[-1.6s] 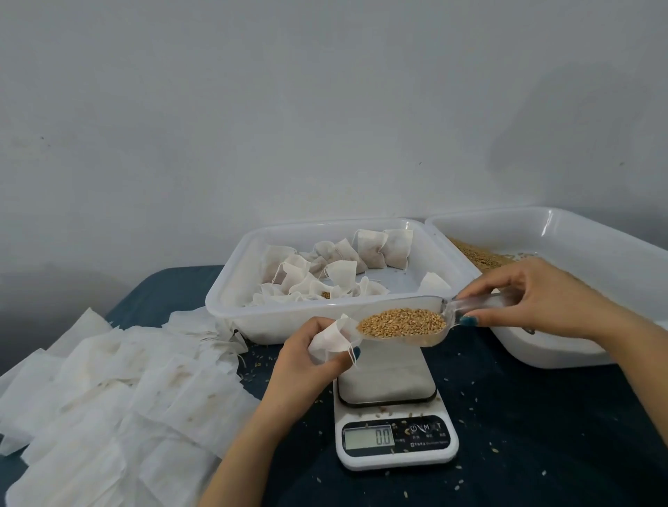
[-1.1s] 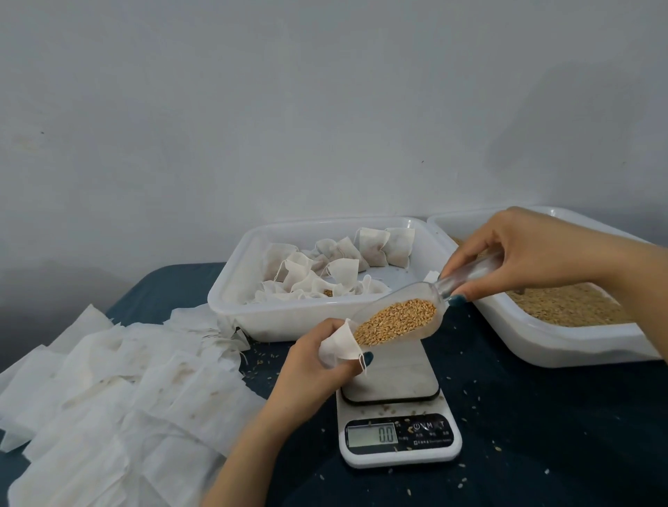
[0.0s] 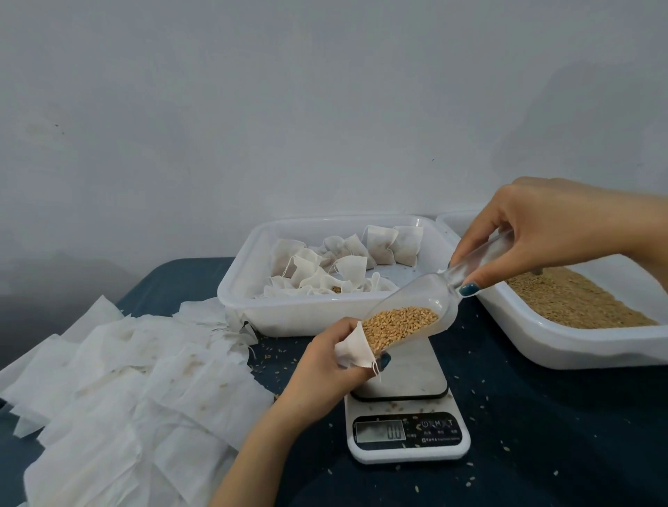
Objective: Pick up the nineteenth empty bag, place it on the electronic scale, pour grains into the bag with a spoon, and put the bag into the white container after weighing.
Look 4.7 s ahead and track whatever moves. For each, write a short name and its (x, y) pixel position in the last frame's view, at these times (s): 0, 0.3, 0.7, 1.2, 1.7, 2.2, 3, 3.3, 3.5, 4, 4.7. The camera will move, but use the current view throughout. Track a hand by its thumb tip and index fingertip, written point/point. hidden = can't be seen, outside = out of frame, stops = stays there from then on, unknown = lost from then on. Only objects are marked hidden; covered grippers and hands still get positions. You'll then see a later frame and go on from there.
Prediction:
white drawstring filter bag: (355, 350) (354, 348) (353, 349) (354, 358) (349, 357) (307, 346) (317, 349) (362, 336) (394, 343) (381, 349) (365, 351)
clear plastic scoop: (428, 301) (428, 298) (420, 297) (417, 296) (422, 306) (495, 232) (519, 288) stops
left hand: (387, 360)/(385, 335) (379, 364)/(381, 335) (385, 358)/(386, 330) (382, 348)/(381, 333) (372, 338)/(375, 325) (309, 313)/(323, 317) (309, 309)/(326, 311) (351, 300)/(370, 296) (382, 308)/(403, 307) (390, 310)/(382, 302) (345, 303)/(329, 324)
right hand: (473, 280)/(441, 269) (473, 277)/(443, 264) (464, 276)/(435, 263) (469, 263)/(438, 248) (468, 296)/(454, 276) (531, 250)/(527, 246) (459, 297)/(449, 278) (425, 332)/(415, 319) (433, 335)/(427, 323) (435, 339)/(429, 332) (434, 345)/(428, 340)

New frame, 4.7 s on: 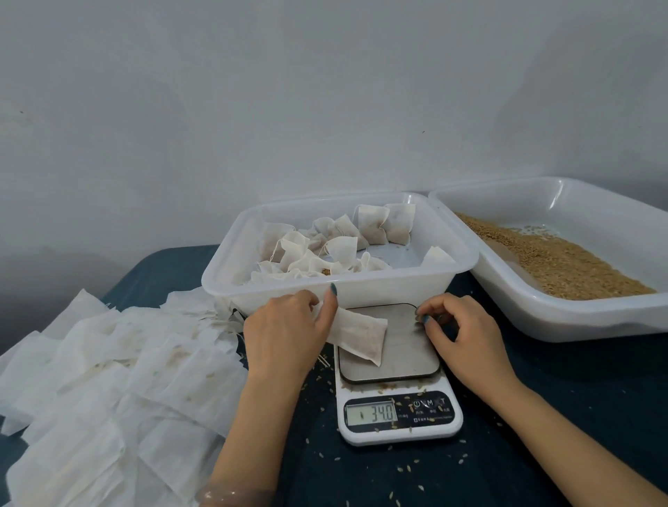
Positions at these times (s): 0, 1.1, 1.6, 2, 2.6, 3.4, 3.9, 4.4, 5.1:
white drawstring filter bag: (355, 333) (370, 333) (526, 199) (528, 243) (523, 245) (535, 236) (463, 263) (391, 322) (366, 338)
left hand: (331, 285)/(317, 308) (374, 277)/(353, 304) (314, 262)/(341, 276) (335, 271)/(354, 281) (344, 275)/(357, 285) (333, 273)/(348, 283) (369, 282)/(366, 283) (378, 296)/(375, 298) (335, 291)/(323, 307)
right hand: (426, 324)/(419, 319) (335, 354)/(338, 294) (500, 222)/(512, 222) (524, 260)/(552, 254) (511, 271)/(543, 255) (515, 248)/(535, 251) (417, 271)/(440, 253) (377, 339)/(382, 297) (429, 289)/(438, 317)

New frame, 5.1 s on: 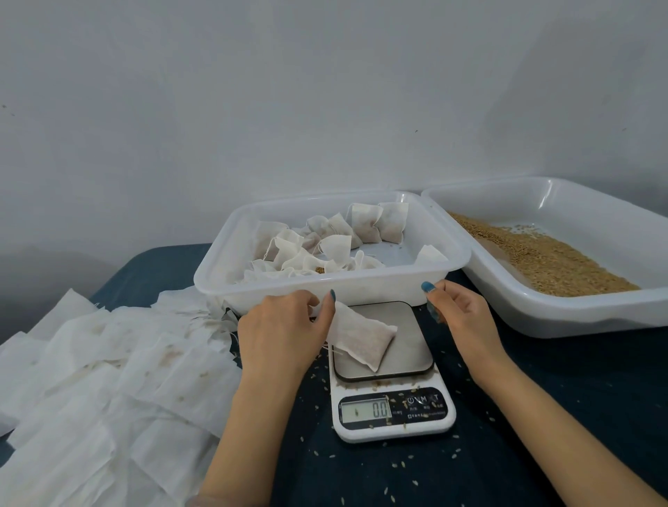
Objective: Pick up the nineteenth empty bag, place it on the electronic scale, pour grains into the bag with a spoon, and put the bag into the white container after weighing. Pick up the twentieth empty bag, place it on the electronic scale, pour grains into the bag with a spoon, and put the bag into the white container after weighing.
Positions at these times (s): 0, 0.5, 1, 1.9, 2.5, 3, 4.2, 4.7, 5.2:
white drawstring filter bag: (360, 336) (361, 336) (385, 333) (333, 258) hidden hidden hidden hidden hidden
white drawstring filter bag: (188, 385) (188, 385) (188, 385) (188, 385) (188, 385) (188, 385) (188, 385) (188, 385) (223, 369)
left hand: (329, 289)/(317, 305) (333, 289)/(323, 293) (369, 303)/(390, 289) (359, 253)/(351, 256) (326, 326)/(315, 343) (360, 286)/(337, 300) (302, 346)/(310, 340) (208, 361)/(202, 338) (204, 332)/(202, 334)
right hand: (422, 286)/(431, 314) (418, 290)/(420, 312) (420, 290)/(430, 318) (427, 310)/(422, 319) (416, 315)/(408, 338) (405, 308)/(394, 347) (412, 295)/(404, 329) (415, 299)/(404, 323) (418, 305)/(409, 308)

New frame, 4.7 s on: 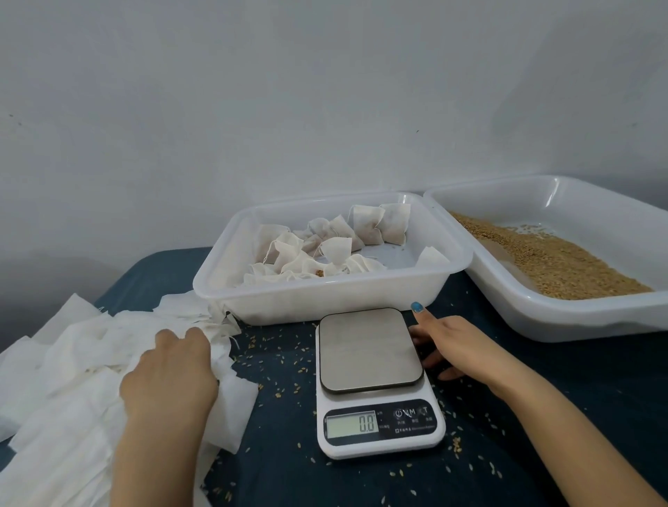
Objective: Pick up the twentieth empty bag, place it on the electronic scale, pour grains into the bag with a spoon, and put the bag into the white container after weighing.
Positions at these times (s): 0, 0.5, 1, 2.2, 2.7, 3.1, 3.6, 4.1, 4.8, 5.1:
white drawstring filter bag: (217, 397) (218, 375) (223, 365) (320, 298) (368, 333) (360, 324) (356, 324) (370, 339) (351, 325) (362, 333)
left hand: (205, 366)/(200, 343) (201, 337)/(199, 339) (224, 323)/(205, 318) (324, 294)/(324, 280) (376, 324)/(385, 293) (365, 321)/(379, 289) (359, 328)/(366, 289) (402, 360)/(393, 295) (365, 341)/(354, 320) (376, 352)/(364, 336)
right hand: (414, 303)/(405, 326) (418, 309)/(409, 311) (414, 316)/(407, 308) (378, 319)/(389, 317) (378, 313)/(367, 310) (378, 315)/(369, 314) (371, 334)/(360, 334) (383, 326)/(389, 348) (380, 348)/(368, 318) (370, 339)/(369, 330)

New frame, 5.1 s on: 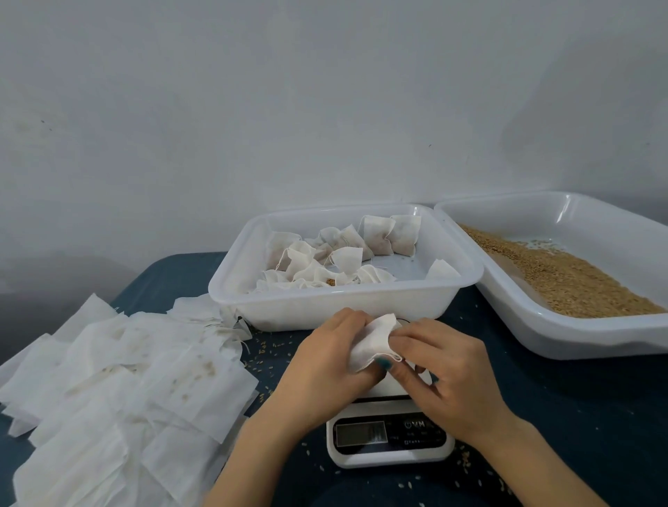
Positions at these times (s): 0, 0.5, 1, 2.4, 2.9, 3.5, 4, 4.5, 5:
white drawstring filter bag: (374, 343) (371, 334) (368, 329) (369, 330) (370, 331) (350, 317) (340, 316) (335, 316) (342, 329)
clear plastic scoop: (518, 278) (518, 278) (513, 272) (527, 271) (526, 266) (508, 240) (411, 271) (407, 280) (403, 286)
left hand: (388, 362)/(376, 346) (386, 353)/(373, 343) (382, 344)/(369, 337) (379, 347)/(366, 342) (380, 346)/(369, 343) (363, 332)/(360, 318) (351, 330)/(347, 319) (347, 326)/(342, 311) (364, 342)/(353, 323)
right hand: (383, 349)/(381, 341) (437, 309)/(411, 310) (519, 273)/(512, 260) (541, 272)/(554, 291) (553, 265)/(579, 281) (551, 247)/(539, 255) (476, 264)/(450, 257) (465, 264)/(451, 254) (461, 250)/(445, 239)

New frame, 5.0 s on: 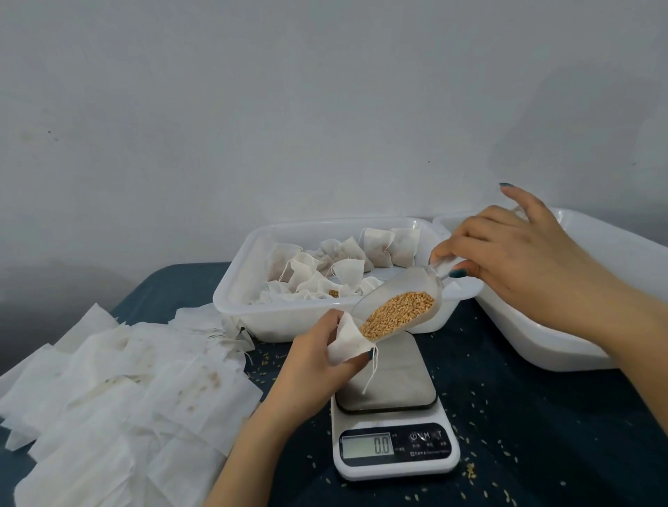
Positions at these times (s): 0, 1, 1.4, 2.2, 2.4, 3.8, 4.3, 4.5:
white drawstring filter bag: (349, 341) (355, 340) (352, 340) (326, 322) (322, 321) (365, 347) (355, 367) (355, 367)
clear plastic scoop: (409, 299) (410, 290) (412, 288) (442, 263) (489, 232) (531, 301) stops
left hand: (371, 354)/(359, 334) (379, 352)/(365, 334) (375, 350)/(361, 333) (346, 324)/(345, 312) (339, 315)/(340, 306) (356, 324)/(355, 315) (311, 307)/(318, 312) (308, 308)/(313, 316)
right hand: (465, 264)/(448, 254) (465, 246)/(448, 236) (460, 230)/(455, 228) (499, 273)/(476, 262) (535, 252)/(530, 255) (429, 331)/(425, 333) (435, 332)/(440, 347) (437, 332)/(444, 350)

